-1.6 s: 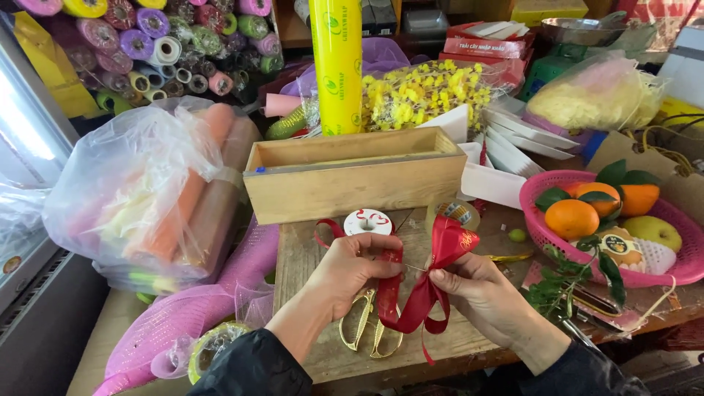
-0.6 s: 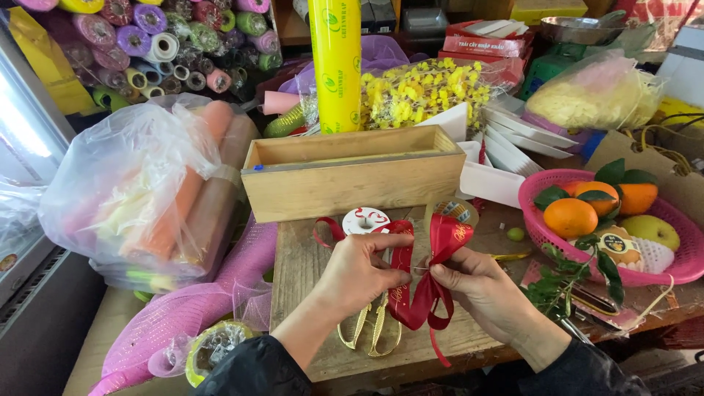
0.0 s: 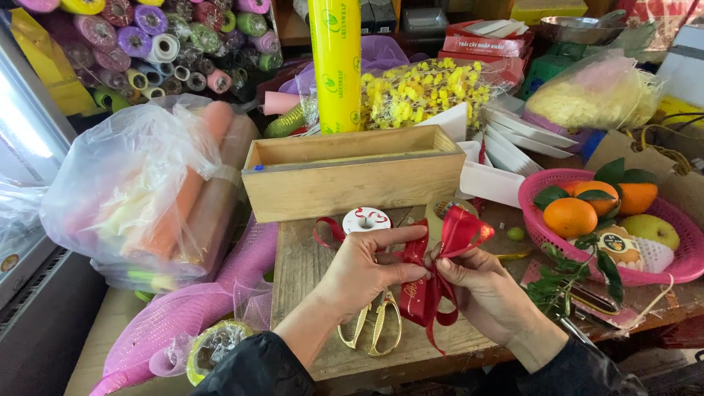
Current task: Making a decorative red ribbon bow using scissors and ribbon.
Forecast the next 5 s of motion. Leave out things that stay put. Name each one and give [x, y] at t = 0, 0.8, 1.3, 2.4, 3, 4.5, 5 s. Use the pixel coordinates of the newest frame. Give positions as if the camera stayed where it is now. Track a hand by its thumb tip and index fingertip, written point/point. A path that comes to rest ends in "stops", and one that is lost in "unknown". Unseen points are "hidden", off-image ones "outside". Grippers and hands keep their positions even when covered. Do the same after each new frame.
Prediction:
red ribbon bow: [438, 266] [452, 263] [462, 294] [460, 266] [453, 261] [486, 251] [674, 243]
left hand: [425, 276]/[426, 231] [422, 275]/[430, 224] [418, 263]/[428, 249] [407, 268]/[430, 247] [407, 275]/[435, 248] [363, 260]/[384, 236] [373, 241]/[378, 237]
right hand: [441, 263]/[437, 257] [451, 269]/[445, 259] [455, 300]/[449, 295] [459, 272]/[454, 271] [454, 264]/[441, 253] [475, 264]/[464, 244] [567, 187]/[559, 157]

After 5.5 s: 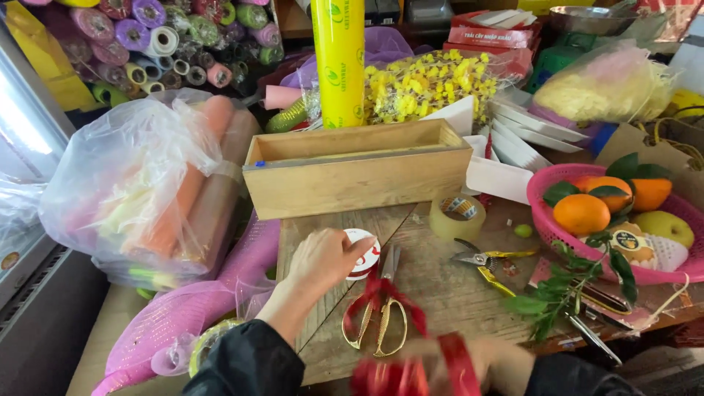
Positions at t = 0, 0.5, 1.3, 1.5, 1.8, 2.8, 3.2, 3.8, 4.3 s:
red ribbon bow: [396, 376] [386, 377] [391, 374] [395, 376] [422, 312] [441, 274] [440, 274] [436, 274] [443, 268]
left hand: [376, 239]/[355, 265] [458, 321]/[454, 327] [458, 319]/[446, 338] [452, 323]/[449, 331] [397, 239]/[387, 240] [409, 282]/[414, 258] [410, 283]/[418, 258] [413, 281]/[421, 249] [421, 277]/[423, 240]
right hand: [415, 381]/[405, 375] [415, 392]/[405, 393] [409, 380]/[389, 364] [417, 376]/[393, 362] [435, 323]/[400, 313] [440, 272]/[427, 270] [439, 269]/[429, 270] [430, 269]/[422, 267] [440, 262]/[433, 258]

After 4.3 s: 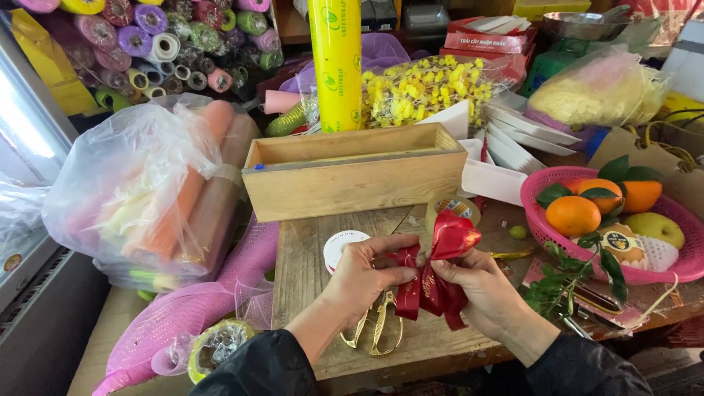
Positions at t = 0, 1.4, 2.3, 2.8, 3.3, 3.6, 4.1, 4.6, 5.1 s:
red ribbon bow: [437, 267] [405, 257] [351, 257] [345, 256] [334, 251] [347, 258] [392, 251] [360, 253] [336, 248]
yellow-handled pruning shears: [506, 256] [506, 256] [506, 256] [506, 256] [506, 256] [506, 256] [506, 256] [506, 256] [447, 276]
gold twist tie: hidden hidden hidden hidden hidden [441, 315] [421, 240] [367, 257] [356, 270]
left hand: [416, 275]/[417, 240] [412, 262]/[402, 250] [352, 248]/[343, 241] [346, 248]/[335, 243] [341, 244]/[331, 240] [349, 257]/[332, 248] [400, 247]/[391, 246] [363, 248]/[353, 250] [340, 242]/[334, 244]
right hand: [434, 262]/[428, 258] [413, 247]/[409, 243] outside unknown

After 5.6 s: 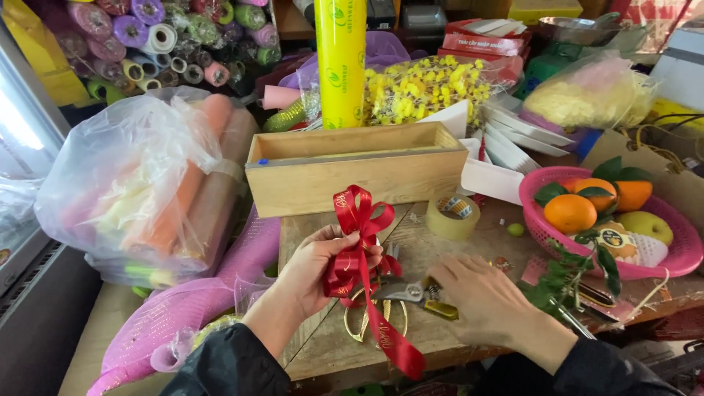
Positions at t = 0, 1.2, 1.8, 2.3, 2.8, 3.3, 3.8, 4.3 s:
red ribbon bow: [356, 242] [365, 241] [387, 248] [390, 245] [384, 238] [399, 258] [397, 270] [395, 253]
yellow-handled pruning shears: [424, 295] hidden [532, 265] stops
gold twist tie: [374, 259] [455, 268] hidden hidden [393, 232] [376, 233] [387, 236] [399, 240]
left hand: [357, 237]/[343, 240] [364, 238]/[356, 234] [387, 246]/[369, 253] [388, 244]/[379, 247] [380, 235]/[367, 240] [390, 248]/[386, 249] [378, 257]/[380, 256] [390, 246]/[390, 243]
right hand: [438, 313]/[436, 291] [448, 284]/[445, 291] [413, 257]/[401, 249] [412, 255]/[398, 246] [413, 254]/[406, 246] [393, 246]/[390, 236] [382, 252]/[376, 232] [404, 243]/[398, 233]

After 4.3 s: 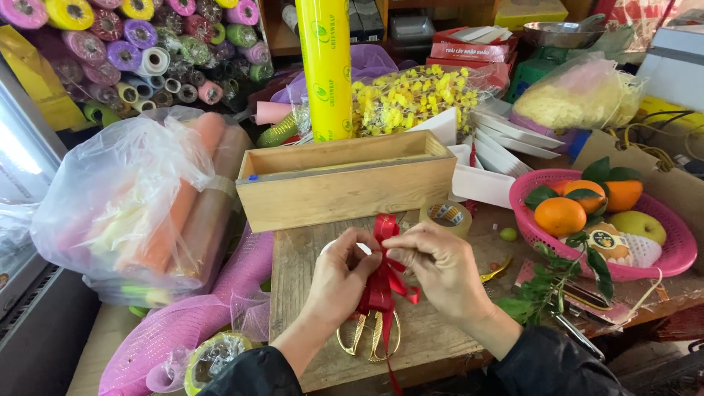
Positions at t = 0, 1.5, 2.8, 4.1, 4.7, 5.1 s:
red ribbon bow: [382, 264] [396, 259] [403, 262] [391, 267] [398, 266] [393, 278]
gold twist tie: [385, 251] [407, 242] [401, 253] [390, 246] [405, 271] [397, 261]
left hand: [378, 256]/[377, 254] [395, 247]/[396, 242] [402, 259]/[403, 249] [392, 260]/[380, 250] [398, 262]/[385, 254] [395, 271]/[384, 261]
right hand: [389, 254]/[383, 244] [409, 253]/[406, 254] [411, 254]/[405, 248] [409, 271]/[399, 252] [415, 260]/[403, 267] [405, 268]/[398, 257]

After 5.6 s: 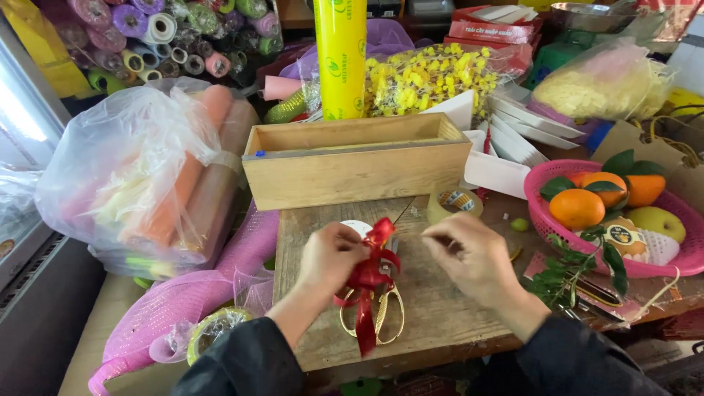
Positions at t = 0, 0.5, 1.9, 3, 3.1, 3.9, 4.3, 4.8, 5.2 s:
red ribbon bow: [371, 262] [371, 249] [419, 243] [452, 225] [445, 230] [430, 245] [434, 230] [442, 233] [320, 233]
gold twist tie: [376, 242] [376, 216] [419, 238] [482, 207] [475, 206] [432, 231] [477, 213] [482, 211] hidden
left hand: [371, 254]/[362, 244] [368, 244]/[364, 233] [399, 238]/[390, 239] [393, 276]/[395, 257] [397, 268]/[394, 258] [419, 241]/[410, 241] [419, 265]/[405, 235] [384, 275]/[385, 254] [333, 210]/[324, 189]
right hand: [427, 249]/[424, 245] [415, 248]/[409, 242] [441, 225]/[443, 230] [455, 223]/[448, 213] [447, 230]/[438, 216] [429, 220]/[430, 227] [444, 214]/[443, 210] [447, 211]/[453, 208] [411, 247]/[414, 235]

